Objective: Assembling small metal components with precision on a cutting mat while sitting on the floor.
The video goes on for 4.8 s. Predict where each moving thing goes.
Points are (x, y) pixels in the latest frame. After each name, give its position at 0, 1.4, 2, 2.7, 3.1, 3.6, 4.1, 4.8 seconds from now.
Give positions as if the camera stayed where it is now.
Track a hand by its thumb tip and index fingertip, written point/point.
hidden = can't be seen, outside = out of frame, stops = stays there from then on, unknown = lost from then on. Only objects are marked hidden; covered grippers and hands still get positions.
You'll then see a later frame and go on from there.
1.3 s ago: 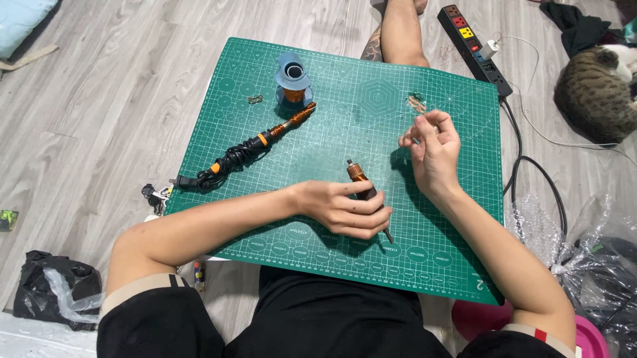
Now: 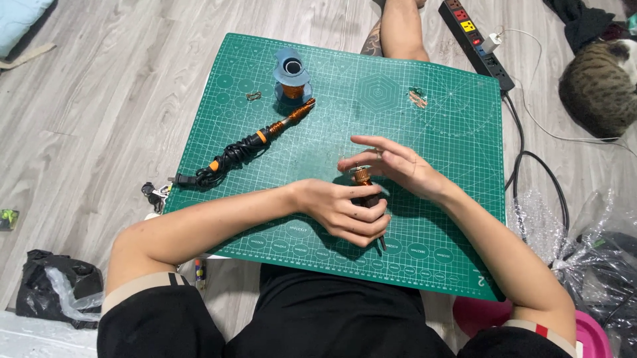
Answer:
small copper-wound motor armature: (368, 197) (355, 157) (349, 147) (354, 150) (356, 154) (357, 160) (351, 147) (355, 155)
left hand: (376, 227)/(383, 224) (370, 161)/(380, 151) (364, 150)/(369, 133) (366, 155)/(371, 141) (369, 157)/(375, 145) (375, 160)/(383, 152) (369, 148)/(369, 133) (372, 155)/(376, 149)
right hand: (386, 152)/(353, 138) (374, 158)/(369, 150) (381, 143)/(376, 151) (383, 150)/(381, 153) (384, 143)/(383, 142) (384, 145)/(384, 142) (379, 149)/(379, 156) (388, 146)/(378, 151)

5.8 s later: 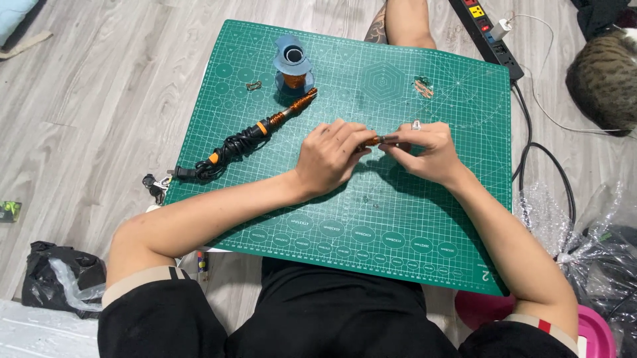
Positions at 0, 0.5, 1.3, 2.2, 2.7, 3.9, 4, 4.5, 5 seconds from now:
left hand: (372, 147)/(374, 132) (372, 147)/(378, 137) (377, 151)/(385, 142) (372, 150)/(380, 135) (375, 150)/(378, 140) (371, 142)/(373, 126) stops
right hand: (387, 144)/(384, 144) (385, 141)/(383, 145) (393, 135)/(390, 132) (384, 142)/(382, 146) (384, 142)/(387, 143) (380, 145)/(377, 146) stops

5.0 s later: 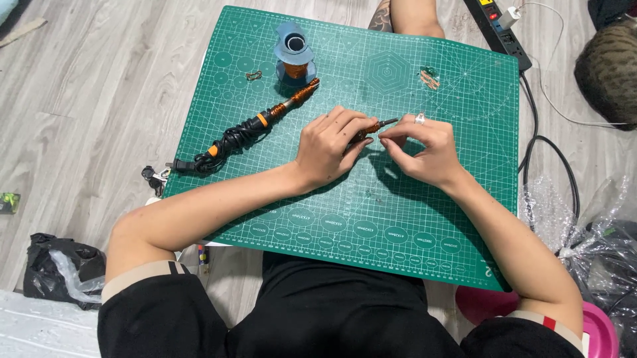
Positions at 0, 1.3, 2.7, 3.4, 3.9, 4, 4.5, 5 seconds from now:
small copper-wound motor armature: (356, 135) (354, 139) (357, 144) (361, 154) (366, 168) (368, 169) (368, 177) (370, 176)
left hand: (373, 135)/(374, 121) (371, 134)/(377, 131) (377, 139)/(378, 137) (384, 157)/(386, 152) (387, 190)/(397, 182) (387, 196)/(397, 189) (384, 191)/(398, 191) (383, 190)/(402, 193)
right hand: (386, 138)/(382, 139) (383, 132)/(379, 139) (397, 126)/(394, 120) (411, 104)/(404, 103) (397, 115)/(400, 105) (421, 96)/(399, 102) (483, 79)/(442, 67) (453, 87)/(459, 69)

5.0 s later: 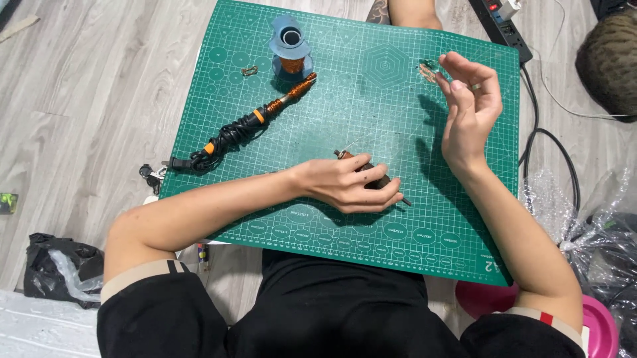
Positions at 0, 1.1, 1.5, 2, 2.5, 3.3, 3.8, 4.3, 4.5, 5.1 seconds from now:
small copper-wound motor armature: (369, 174) (368, 180) (367, 168) (362, 155) (357, 140) (359, 136) (356, 129) (359, 137) stops
left hand: (383, 187)/(402, 190) (386, 199)/(400, 201) (383, 175)/(401, 177) (378, 163)/(398, 155) (374, 143)/(385, 127) (371, 140)/(383, 120) (370, 134)/(378, 113) (367, 137)/(382, 124) (365, 139)/(380, 124) (366, 143)/(372, 121)
right hand: (454, 83)/(459, 64) (446, 73)/(460, 71) (427, 103)/(431, 63) (388, 138)/(381, 127) (399, 128)/(389, 127) (392, 130)/(384, 138) (392, 135)/(383, 144) (394, 132)/(382, 139) (391, 131)/(386, 138) (395, 126)/(388, 129)

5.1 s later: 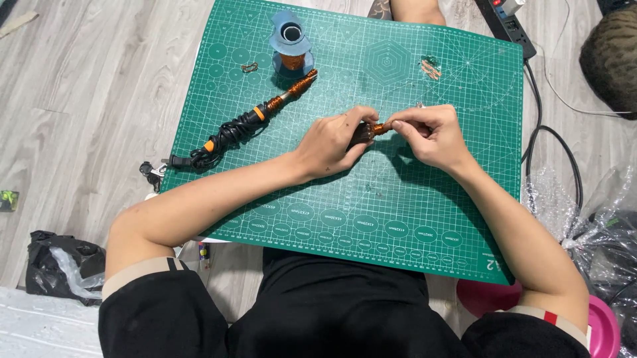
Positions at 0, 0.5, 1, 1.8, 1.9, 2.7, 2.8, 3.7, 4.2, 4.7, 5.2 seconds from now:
small copper-wound motor armature: (362, 133) (362, 137) (362, 137) (360, 131) (359, 129) (359, 132) (359, 131) (357, 127) (352, 122) (354, 125) (357, 140)
left hand: (366, 140)/(373, 118) (369, 139)/(383, 121) (370, 140)/(383, 119) (372, 135)/(386, 115) (371, 134)/(384, 112) (369, 137)/(382, 118) (369, 136)/(383, 117) (369, 130)/(379, 112) (363, 122)/(374, 102) (365, 127)/(376, 108) (371, 137)/(382, 133)
right hand: (396, 123)/(389, 126) (397, 119)/(389, 120) (397, 118)/(389, 119) (403, 117)/(397, 121) (401, 122)/(399, 126) (390, 129)/(384, 113) (391, 127)/(389, 113) (399, 112)/(392, 112) (405, 111)/(392, 122) (392, 126)/(382, 137) (392, 131)/(389, 139)

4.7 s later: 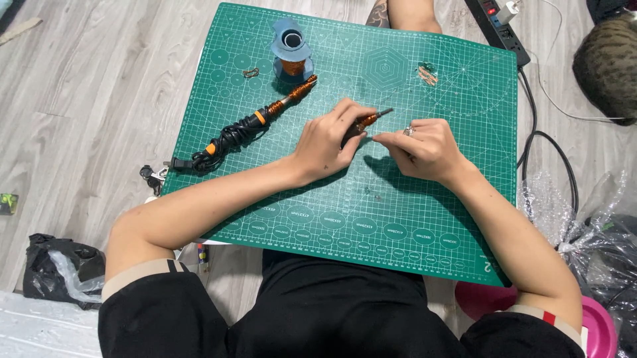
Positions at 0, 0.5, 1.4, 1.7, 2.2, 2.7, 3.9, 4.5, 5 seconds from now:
small copper-wound motor armature: (353, 128) (356, 143) (357, 149) (351, 133) (359, 153) stops
left hand: (364, 130)/(375, 112) (369, 140)/(380, 137) (370, 149)/(386, 139) (361, 137)/(375, 118) (368, 151)/(385, 138) (370, 149)/(386, 139) (367, 145)/(377, 132) (367, 146)/(379, 130) (368, 149)/(378, 138)
right hand: (390, 130)/(380, 141) (391, 134)/(387, 142) (383, 134)/(385, 132) (385, 137)/(383, 144) (394, 123)/(393, 126) (386, 134)/(384, 134) (396, 126)/(391, 131) (397, 135)/(395, 141) (396, 129)/(390, 132)

